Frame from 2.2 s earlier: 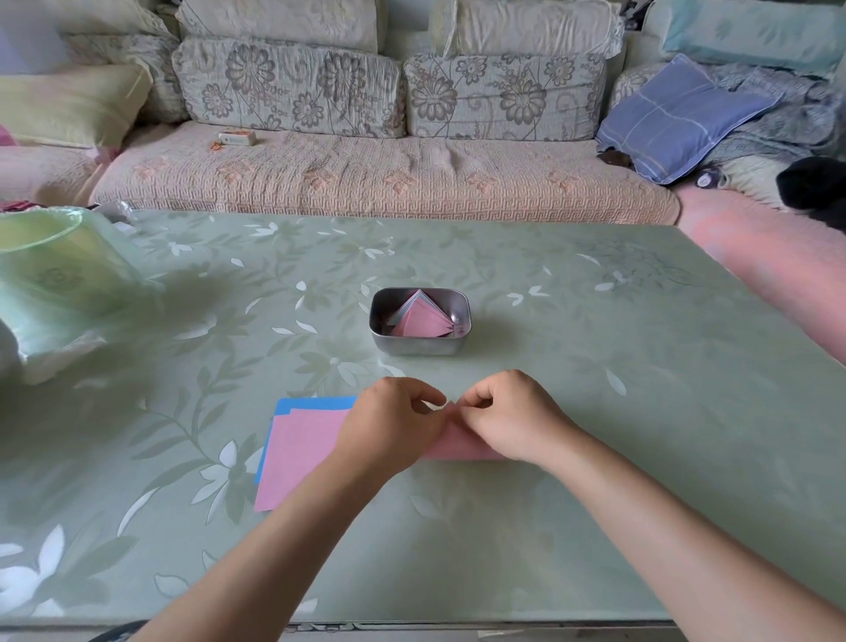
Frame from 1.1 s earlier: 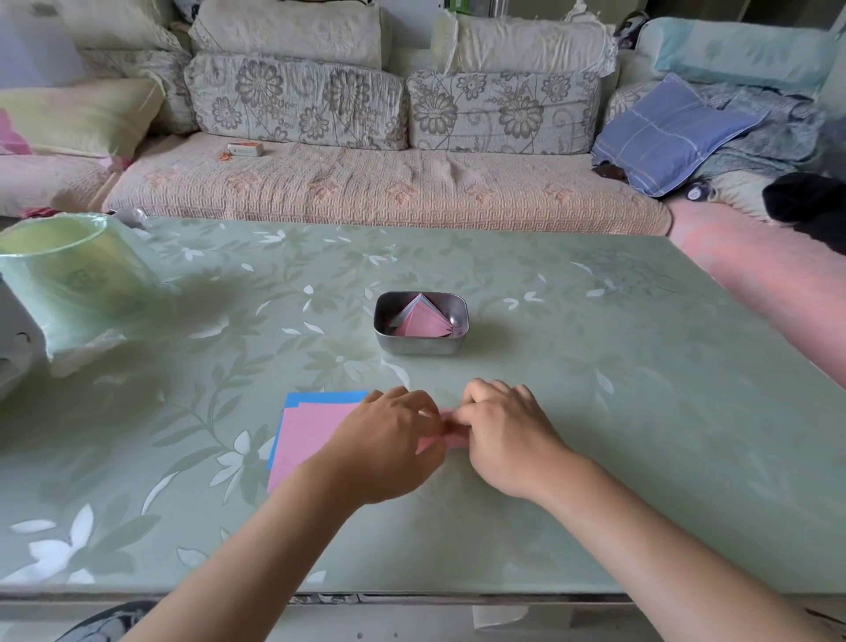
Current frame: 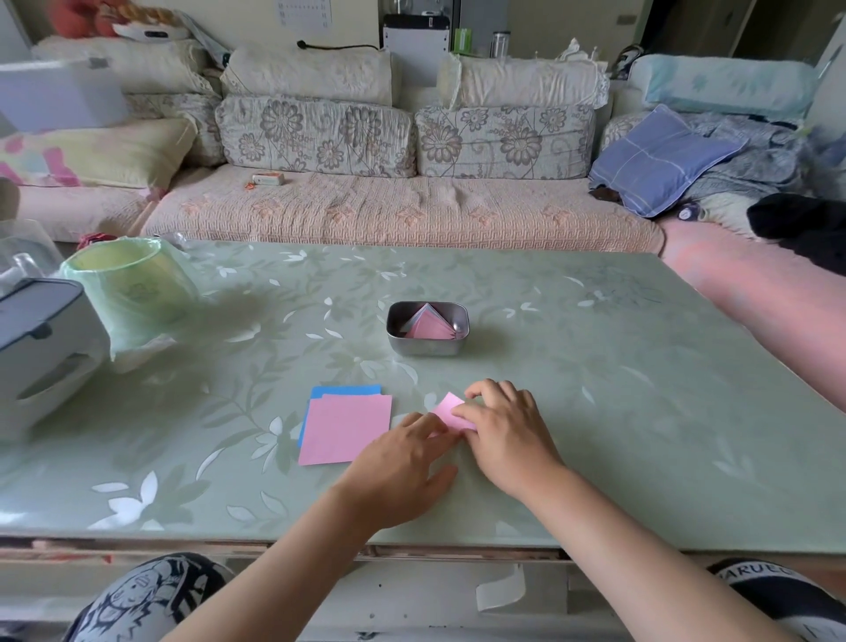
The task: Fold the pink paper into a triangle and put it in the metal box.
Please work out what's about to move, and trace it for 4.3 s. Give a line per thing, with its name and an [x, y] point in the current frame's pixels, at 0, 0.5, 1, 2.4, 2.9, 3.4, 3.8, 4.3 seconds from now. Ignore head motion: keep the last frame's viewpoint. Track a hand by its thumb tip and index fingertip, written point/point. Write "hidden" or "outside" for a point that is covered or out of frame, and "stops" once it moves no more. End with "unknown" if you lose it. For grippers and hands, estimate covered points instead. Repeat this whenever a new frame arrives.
pink square paper: [451, 413] [451, 419] [447, 423] [461, 421] [461, 422] [452, 420] [460, 407] [466, 394]
left hand: [456, 461]/[465, 429] [457, 462]/[460, 431] [423, 453]/[406, 453] [485, 463]/[480, 428] [460, 428]/[461, 406] [465, 426]/[458, 412] [455, 403]/[454, 406] [461, 383]/[463, 387]
right hand: [469, 429]/[457, 424] [479, 452]/[465, 445] [480, 454]/[464, 445] [519, 444]/[506, 441] [489, 430]/[484, 409] [476, 427]/[473, 419] [475, 410]/[470, 405] [469, 381]/[478, 388]

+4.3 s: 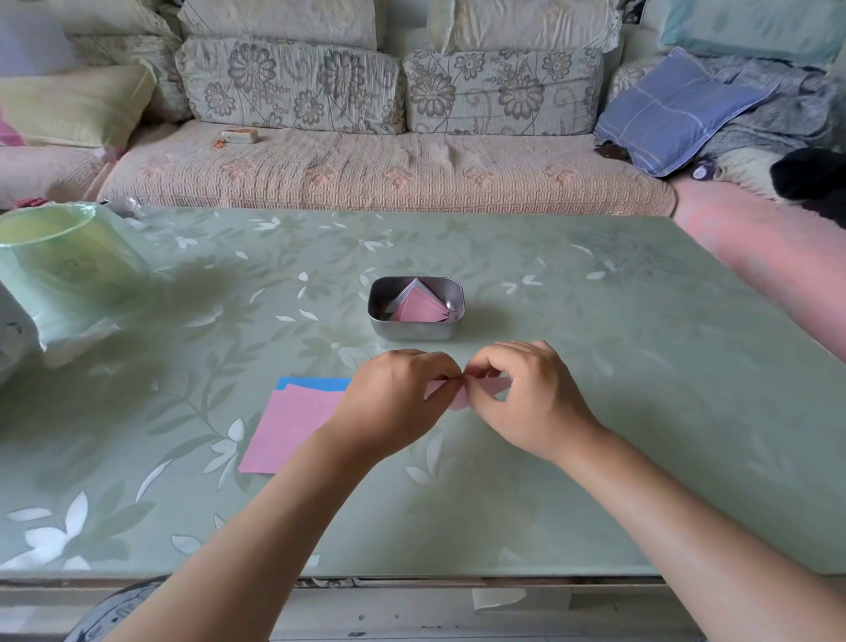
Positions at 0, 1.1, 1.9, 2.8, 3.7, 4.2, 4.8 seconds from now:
pink square paper: [461, 392] [427, 373] [448, 380] [450, 397] [450, 378] [435, 358] [452, 352]
left hand: [455, 379]/[457, 383] [417, 356]/[418, 362] [402, 367]/[413, 370] [447, 378]/[448, 385] [433, 370]/[436, 374] [426, 355]/[427, 362] [438, 363]/[459, 361]
right hand: [465, 378]/[476, 384] [476, 360]/[474, 344] [476, 356]/[483, 371] [465, 379]/[468, 384] [468, 357]/[477, 381] [475, 385]/[454, 363] [464, 357]/[469, 362]

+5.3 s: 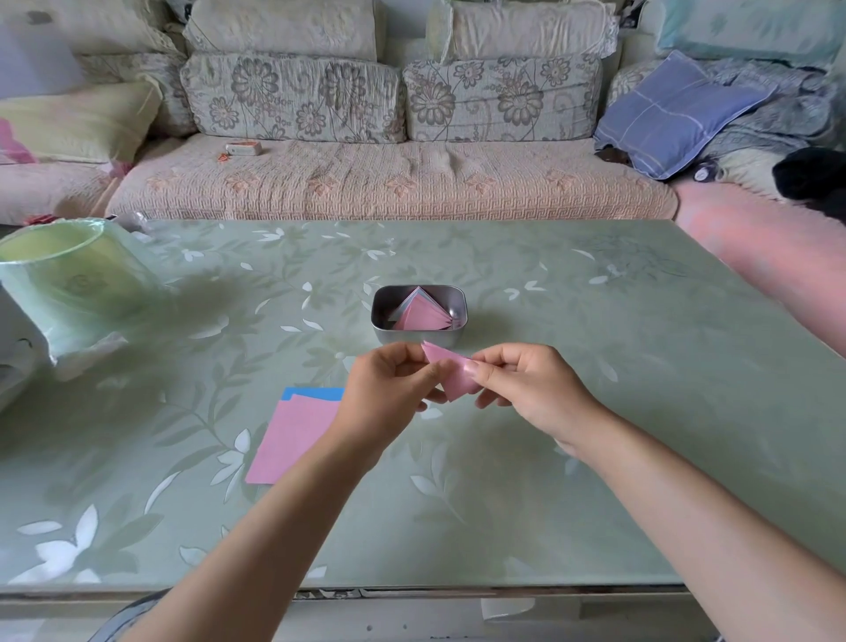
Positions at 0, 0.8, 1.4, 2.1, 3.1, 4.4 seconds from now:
pink square paper: [452, 371] [464, 393] [459, 432] [473, 426] [478, 424] [471, 429]
left hand: [448, 361]/[448, 367] [447, 374]/[449, 373] [442, 412]/[443, 416] [441, 447]/[478, 445] [467, 461]/[481, 440] [469, 467]/[471, 455]
right hand: [464, 365]/[464, 369] [472, 384]/[476, 391] [456, 418]/[468, 405] [472, 423]/[472, 405] [504, 396]/[484, 401] [490, 406]/[484, 400]

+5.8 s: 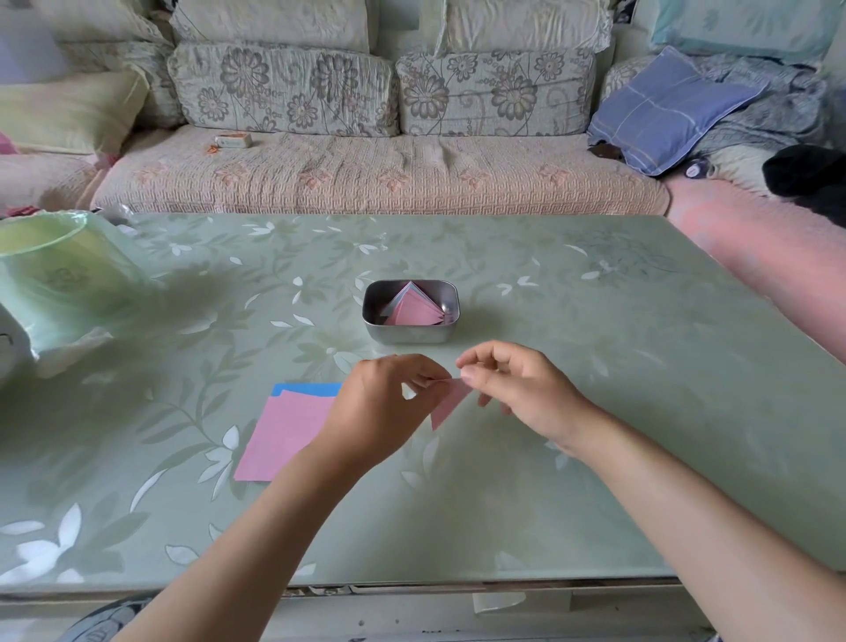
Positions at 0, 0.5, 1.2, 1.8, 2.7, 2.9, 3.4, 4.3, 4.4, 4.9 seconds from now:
pink square paper: [448, 400] [450, 411] [429, 381] [438, 396] [436, 380] [432, 373] [452, 389] [447, 377] [439, 377] [372, 341]
left hand: [446, 386]/[448, 385] [447, 385]/[448, 391] [409, 364]/[417, 368] [445, 383]/[439, 389] [387, 349]/[398, 352] [427, 352]/[435, 356] [442, 370]/[447, 378] [439, 360]/[442, 361] [444, 360]/[440, 369] [382, 324]/[379, 333]
right hand: [462, 369]/[459, 370] [463, 385]/[461, 391] [492, 385]/[495, 387] [452, 383]/[453, 391] [468, 367]/[472, 378] [467, 364]/[466, 371] [455, 361]/[453, 367] [456, 346]/[451, 357] [447, 346]/[442, 356] [444, 358]/[443, 370]

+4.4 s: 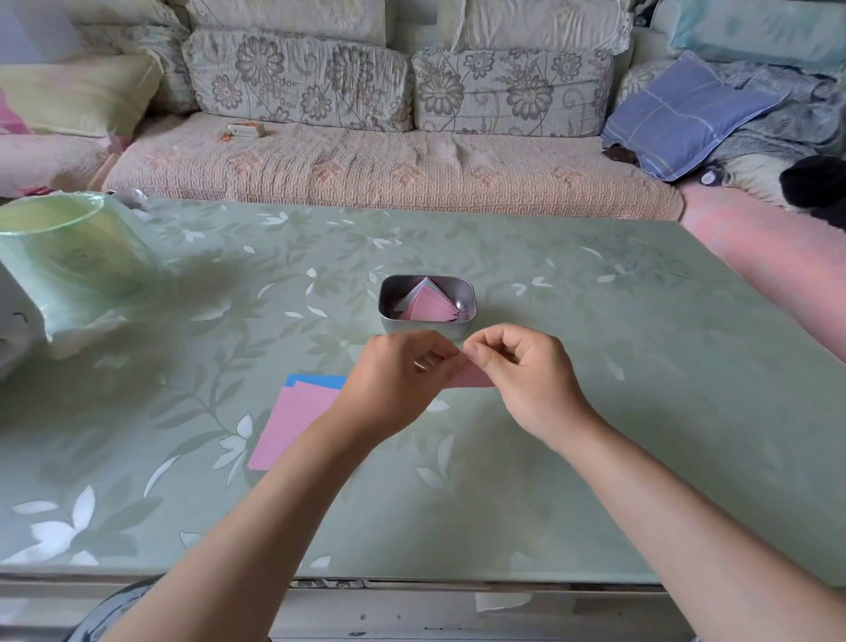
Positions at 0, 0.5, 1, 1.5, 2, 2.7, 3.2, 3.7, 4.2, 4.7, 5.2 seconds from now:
pink square paper: [467, 373] [416, 336] [414, 300] [421, 307] [421, 306] [418, 303] [427, 304] stops
pink square paper: [295, 422] [295, 422] [295, 422] [295, 422] [295, 422] [295, 422] [295, 422] [281, 422] [293, 410] [346, 392] [408, 378]
left hand: [465, 357]/[460, 366] [402, 319]/[399, 327] [373, 310]/[376, 318] [389, 336]/[379, 304] [390, 332]/[381, 304] [389, 335]/[381, 301] [334, 372]/[324, 323] [326, 447]/[322, 373] [323, 421]/[312, 349] [349, 358]/[350, 369] [392, 354]/[398, 362]
right hand: [468, 344]/[463, 353] [462, 356]/[462, 367] [431, 285]/[431, 285] [443, 313]/[431, 314] [429, 311]/[444, 300] [415, 305]/[426, 287] [353, 339]/[353, 327] [327, 434]/[342, 390] [343, 390]/[352, 387] [414, 364]/[400, 351] [452, 405]/[439, 392]

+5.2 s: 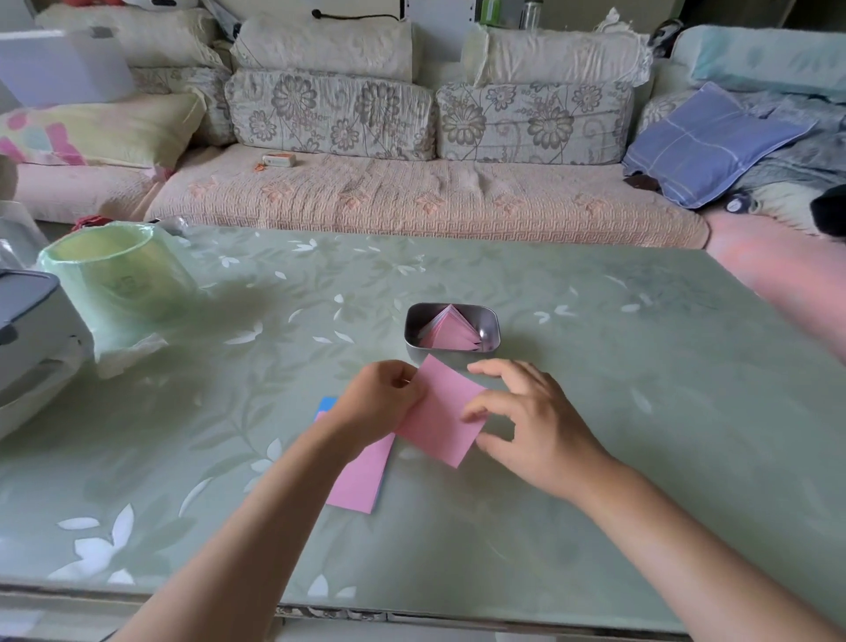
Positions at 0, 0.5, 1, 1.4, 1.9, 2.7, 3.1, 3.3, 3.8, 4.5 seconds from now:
pink square paper: [440, 410] [489, 397] [492, 399] [494, 407] [498, 406] [509, 417] [498, 439] [495, 439] [499, 442] [497, 455]
left hand: [420, 382]/[425, 391] [460, 379]/[475, 396] [477, 389]/[476, 403] [486, 387]/[473, 411] [487, 383]/[499, 373] [494, 393]/[505, 389] [470, 426]/[469, 403] [479, 434]/[489, 432] [487, 449]/[494, 450] [489, 506]/[490, 477]
right hand: [479, 436]/[467, 422] [496, 396]/[503, 405] [500, 393]/[497, 378] [497, 395]/[493, 401] [502, 394]/[478, 382] [498, 393]/[497, 411] [489, 416]/[496, 436] [483, 410]/[497, 437] [494, 420]/[480, 416] [496, 438]/[483, 441]

